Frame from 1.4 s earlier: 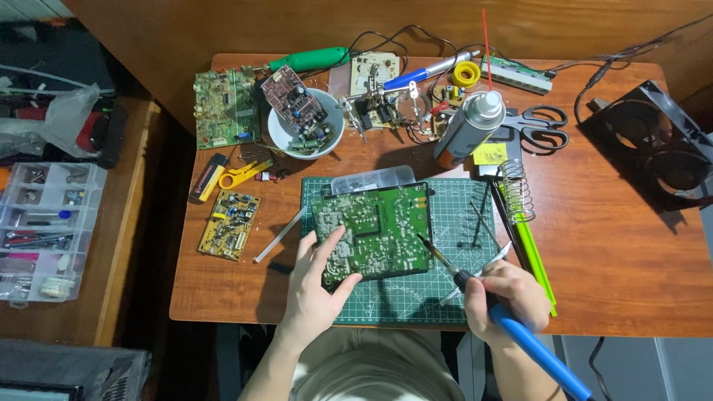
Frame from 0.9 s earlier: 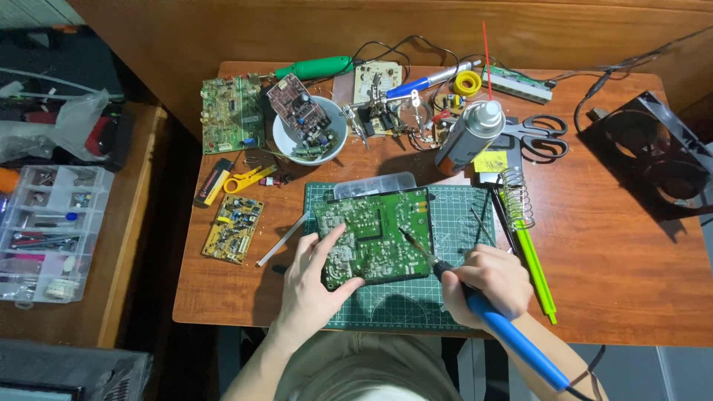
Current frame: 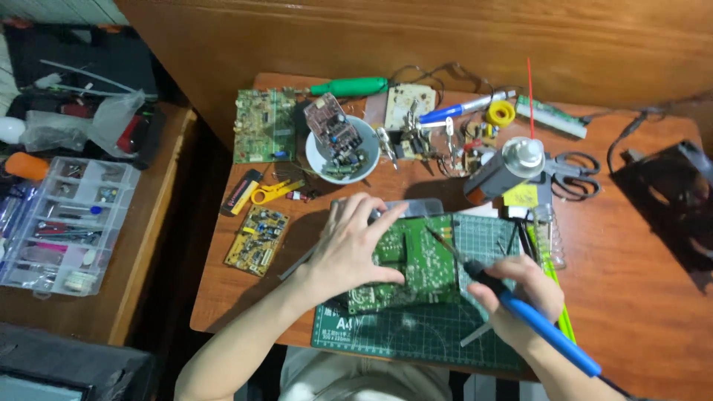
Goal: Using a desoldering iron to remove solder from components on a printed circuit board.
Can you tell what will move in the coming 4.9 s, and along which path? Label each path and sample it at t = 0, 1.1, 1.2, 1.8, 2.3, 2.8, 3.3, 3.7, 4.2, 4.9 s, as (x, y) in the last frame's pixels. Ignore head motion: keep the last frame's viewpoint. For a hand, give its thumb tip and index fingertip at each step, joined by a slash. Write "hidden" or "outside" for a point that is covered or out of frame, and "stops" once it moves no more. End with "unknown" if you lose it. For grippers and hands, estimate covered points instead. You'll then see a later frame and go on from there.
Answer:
blue-handled soldering iron: (509, 300) (489, 327) (484, 330) (486, 319) (486, 312) (481, 321) (465, 323) (463, 325) (460, 328) (467, 325)
large green circuit board with black edge: (401, 265) (395, 248) stops
right hand: (472, 292)/(492, 276) (465, 298)/(473, 312) (457, 304)/(470, 317) (460, 290)/(471, 308) (460, 288)/(472, 303) (458, 294)/(466, 309) (438, 300)/(449, 311) (439, 303)/(448, 313) (438, 307)/(447, 318) (444, 301)/(452, 313)

